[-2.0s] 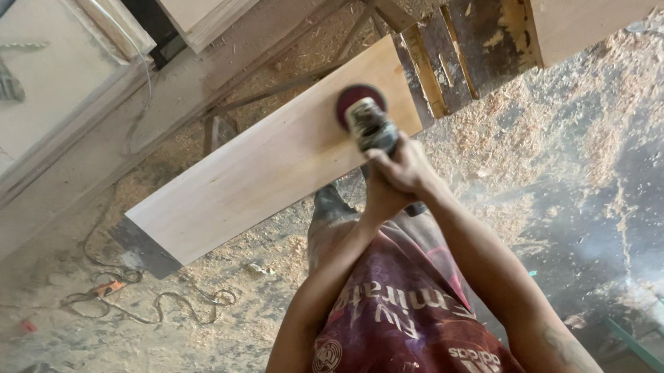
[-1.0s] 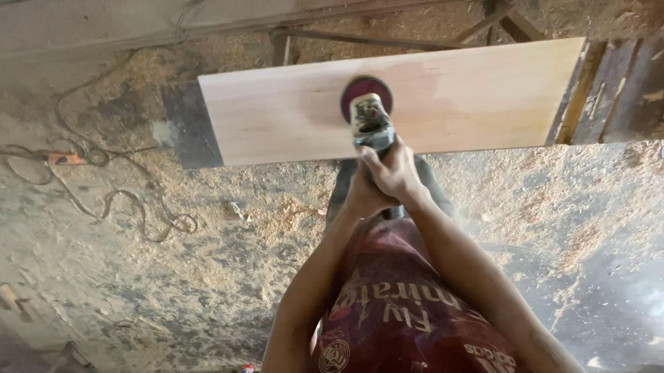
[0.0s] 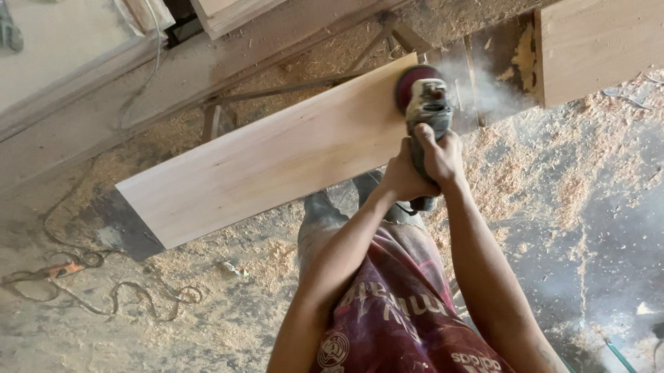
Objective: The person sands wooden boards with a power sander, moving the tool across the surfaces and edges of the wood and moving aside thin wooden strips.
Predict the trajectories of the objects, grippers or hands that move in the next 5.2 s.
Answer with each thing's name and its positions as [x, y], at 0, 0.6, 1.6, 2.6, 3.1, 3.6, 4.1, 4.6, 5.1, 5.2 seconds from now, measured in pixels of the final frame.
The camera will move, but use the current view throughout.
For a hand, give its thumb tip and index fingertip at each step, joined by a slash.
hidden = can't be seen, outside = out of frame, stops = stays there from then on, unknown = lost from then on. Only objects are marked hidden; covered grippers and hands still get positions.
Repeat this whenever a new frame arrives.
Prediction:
power sander with red disc: [427, 119] [302, 153] [307, 152] [328, 162] [219, 240] [343, 203] [482, 166] [526, 214] [516, 225] [514, 226]
long pale wooden board: [282, 157] [282, 157] [282, 157] [282, 157] [282, 157] [282, 157] [282, 157] [352, 119] [383, 125] [379, 127]
left hand: [440, 190]/[415, 145] [335, 212]/[307, 172] [350, 208]/[321, 164] [360, 227]/[335, 181] [274, 268]/[250, 241] [382, 250]/[359, 216] [483, 234]/[463, 185] [302, 152]/[278, 92] [335, 154]/[310, 125] [333, 151]/[312, 128]
right hand: [422, 126]/[420, 134] [289, 164]/[302, 165] [293, 167]/[309, 158] [319, 177]/[327, 170] [219, 257]/[244, 238] [335, 222]/[349, 199] [478, 175]/[468, 178] [505, 231]/[509, 208] [494, 231]/[499, 222] [493, 231]/[498, 222]

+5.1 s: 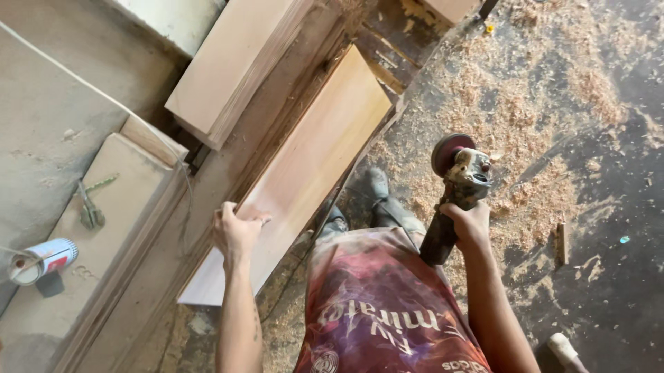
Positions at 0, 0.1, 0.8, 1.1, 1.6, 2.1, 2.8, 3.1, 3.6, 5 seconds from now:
power sander with red disc: [462, 192] [461, 194] [415, 200] [336, 236] [232, 291] [217, 303] [250, 264] [279, 226] [360, 155] [544, 44]
long pale wooden board: [293, 176] [287, 180] [289, 157] [266, 175] [250, 188] [234, 190] [265, 178] [276, 178] [290, 178] [278, 162]
left hand: [268, 218]/[235, 207] [264, 216]/[233, 209] [218, 252]/[195, 257] [210, 265]/[200, 264] [231, 249]/[223, 253] [224, 251]/[220, 258] [230, 254]/[222, 256] [225, 262]/[215, 264] [220, 271]/[209, 273] [193, 258]/[147, 270]
right hand: [443, 208]/[446, 197] [443, 209]/[446, 198] [405, 227]/[411, 195] [336, 268]/[339, 236] [240, 318]/[245, 287] [223, 327]/[225, 294] [257, 293]/[263, 260] [285, 259]/[300, 228] [358, 191]/[382, 166] [524, 58]/[533, 40]

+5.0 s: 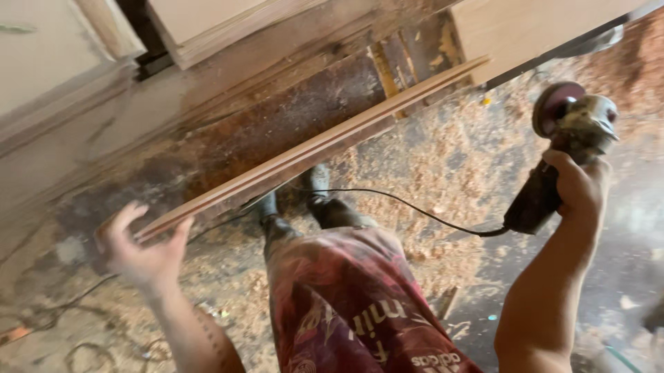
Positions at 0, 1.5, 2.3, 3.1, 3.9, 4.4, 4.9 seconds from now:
power sander with red disc: [565, 150] [484, 218] [357, 149] [172, 187] [250, 159] [319, 131] [393, 108]
long pale wooden board: [316, 147] [356, 130] [275, 85] [264, 73] [256, 83] [243, 114] [236, 141]
left hand: [186, 209]/[131, 203] [308, 169]/[334, 142] [179, 154]/[154, 146] [197, 148]/[183, 155] [196, 159]/[176, 161] [169, 189]/[146, 184] [137, 223]/[123, 215]
right hand: [550, 154]/[556, 144] [476, 224]/[482, 208] [344, 189]/[351, 156] [183, 224]/[186, 180] [256, 196]/[272, 158] [318, 171]/[339, 138] [386, 147]/[411, 121]

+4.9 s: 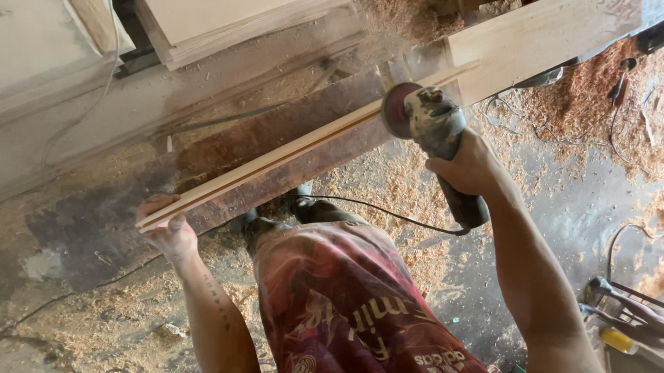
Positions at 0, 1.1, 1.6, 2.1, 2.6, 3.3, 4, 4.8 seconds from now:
power sander with red disc: [439, 135] [541, 150] [502, 183] [473, 185] [427, 168] [238, 138] [239, 145] [318, 111]
long pale wooden board: [311, 143] [321, 131] [345, 96] [328, 108] [311, 112] [302, 101] stops
left hand: [181, 212]/[165, 203] [179, 185]/[134, 169] [304, 76]/[269, 94] [284, 92]/[265, 86] [255, 128]/[231, 97] [294, 190]/[231, 160] [302, 174]/[254, 161] [378, 139]/[331, 128]
right hand: [432, 164]/[448, 146] [527, 155]/[528, 149] [494, 189]/[492, 180] [466, 200]/[460, 182] [443, 183]/[413, 161] [235, 149]/[236, 143] [227, 150]/[246, 149] [316, 114]/[331, 117]

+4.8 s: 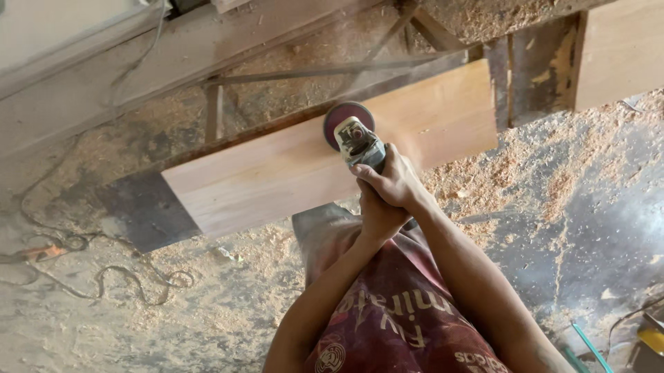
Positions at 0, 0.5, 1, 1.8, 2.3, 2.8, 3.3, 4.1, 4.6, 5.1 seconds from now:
power sander with red disc: [363, 153] [437, 133] [485, 118] [345, 166] [250, 197] [316, 187] [457, 157] [442, 137] [448, 133] [513, 119]
left hand: [421, 200]/[376, 169] [480, 189]/[437, 152] [501, 188]/[465, 140] [375, 227]/[343, 185] [296, 244]/[260, 205] [363, 242]/[331, 197] [486, 220]/[457, 173] [458, 199]/[436, 157] [494, 190]/[458, 144] [511, 189]/[483, 139]
right hand: [357, 169]/[378, 156] [430, 143]/[443, 134] [485, 124]/[477, 120] [335, 181]/[344, 165] [242, 213]/[262, 194] [309, 203]/[331, 184] [450, 169]/[459, 154] [440, 150]/[445, 142] [446, 145]/[457, 136] [515, 119]/[501, 117]

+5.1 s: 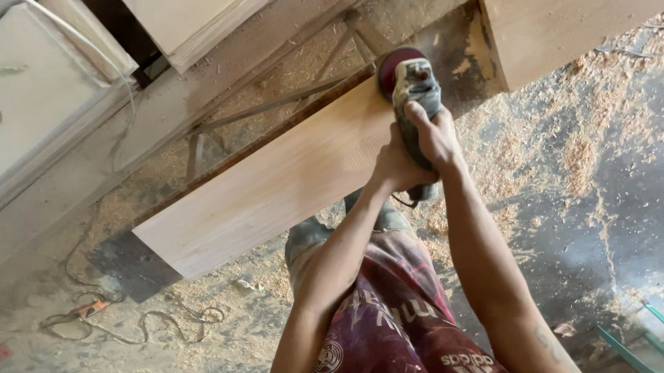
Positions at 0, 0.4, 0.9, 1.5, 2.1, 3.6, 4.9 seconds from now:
power sander with red disc: [417, 104] [317, 172] [224, 227] [261, 230] [352, 176] [330, 183] [216, 241]
left hand: [438, 173]/[403, 129] [352, 229]/[320, 189] [268, 269]/[232, 234] [306, 271]/[274, 237] [366, 242]/[343, 194] [365, 244]/[332, 191] [259, 280]/[223, 244]
right hand: [409, 106]/[406, 104] [307, 187]/[324, 171] [218, 243]/[241, 221] [247, 253]/[271, 222] [345, 184]/[347, 178] [320, 197]/[331, 180] [210, 258]/[229, 232]

